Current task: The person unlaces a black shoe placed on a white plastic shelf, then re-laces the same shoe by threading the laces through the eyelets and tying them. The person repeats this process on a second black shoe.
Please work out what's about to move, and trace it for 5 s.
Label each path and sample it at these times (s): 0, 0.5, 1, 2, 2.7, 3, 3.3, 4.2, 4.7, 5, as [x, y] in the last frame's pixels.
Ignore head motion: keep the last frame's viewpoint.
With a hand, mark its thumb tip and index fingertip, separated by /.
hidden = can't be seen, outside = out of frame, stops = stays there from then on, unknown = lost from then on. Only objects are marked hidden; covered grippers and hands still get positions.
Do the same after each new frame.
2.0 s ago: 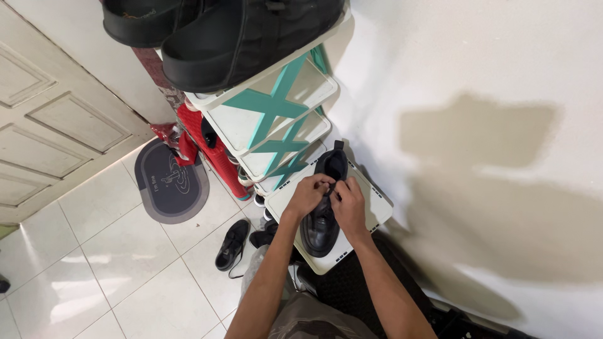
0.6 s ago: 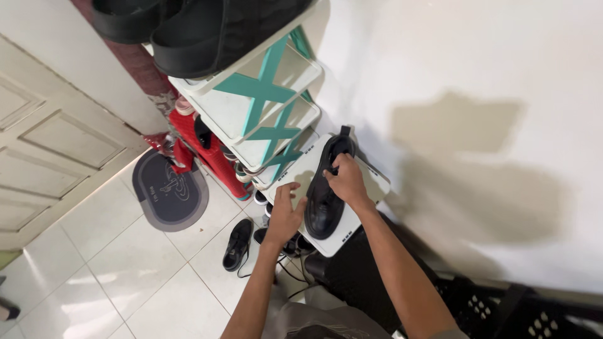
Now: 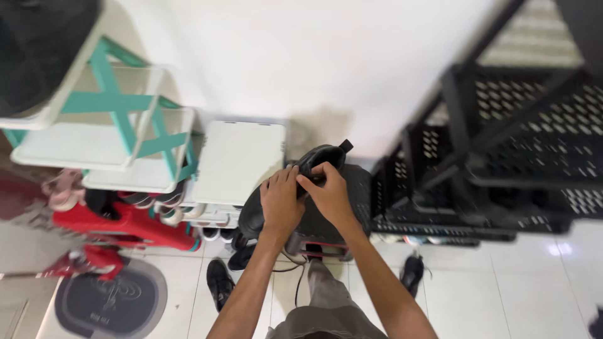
black lace-up shoe with heel tab: [292, 188] [421, 232] [579, 213] [542, 102] [527, 117] [527, 117] hidden hidden hidden hidden
black lace-up shoe with heel tab: [412, 274] [412, 274] [412, 274] [412, 274] [412, 274] [412, 274] [412, 274] [412, 274] [435, 280] [434, 277]
left hand: [302, 193]/[295, 163] [409, 253]/[425, 219] [598, 198]/outside [527, 121]/[530, 107] [434, 280]/[440, 286] [421, 301]/[425, 305] [435, 305]/[434, 308] [425, 281]/[415, 278] [433, 279]/[424, 269] [431, 278]/[423, 268]
right hand: [298, 175]/[311, 173] [449, 285]/[477, 268] outside outside [563, 294]/[557, 294] [552, 307]/[534, 306] [538, 309]/[527, 314] [488, 287]/[482, 282] [460, 282]/[466, 267] [452, 279]/[456, 264]

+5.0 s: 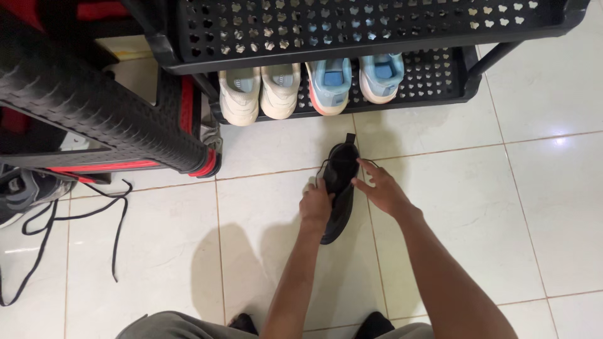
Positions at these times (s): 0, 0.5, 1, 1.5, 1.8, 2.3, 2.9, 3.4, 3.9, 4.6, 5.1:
black lace-up shoe with heel tab: [337, 192] [334, 190] [310, 184] outside hidden hidden hidden hidden hidden hidden hidden
left hand: [333, 194]/[320, 183] [315, 200]/[315, 182] [286, 203]/[286, 183] [182, 267]/[175, 242] outside unknown
right hand: [353, 181]/[359, 158] [355, 167]/[359, 150] [364, 171]/[364, 162] [271, 229]/[277, 242] outside/[84, 285] outside outside outside unknown

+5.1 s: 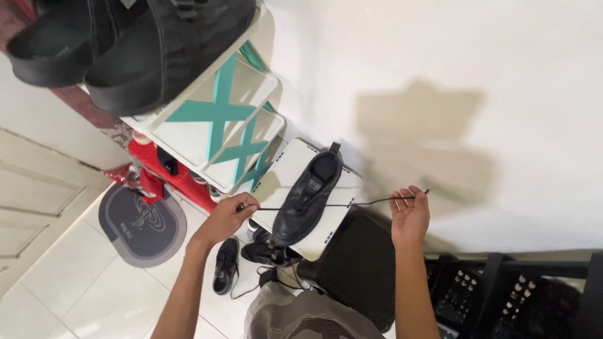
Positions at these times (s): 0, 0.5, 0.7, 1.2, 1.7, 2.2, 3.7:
black lace-up shoe with heel tab: [308, 198] [330, 199] [324, 206] [323, 201] [317, 202] stops
left hand: [255, 208]/[254, 210] [327, 224]/[323, 214] [337, 213]/[332, 199] [320, 223]/[314, 211] [317, 213]/[312, 214] [326, 212]/[326, 212] [318, 217]/[321, 211]
right hand: [421, 194]/[411, 190] [377, 201]/[369, 208] [339, 219]/[331, 209] [342, 214]/[340, 217] [348, 211]/[348, 212] [346, 211]/[345, 213] [325, 221]/[334, 203]

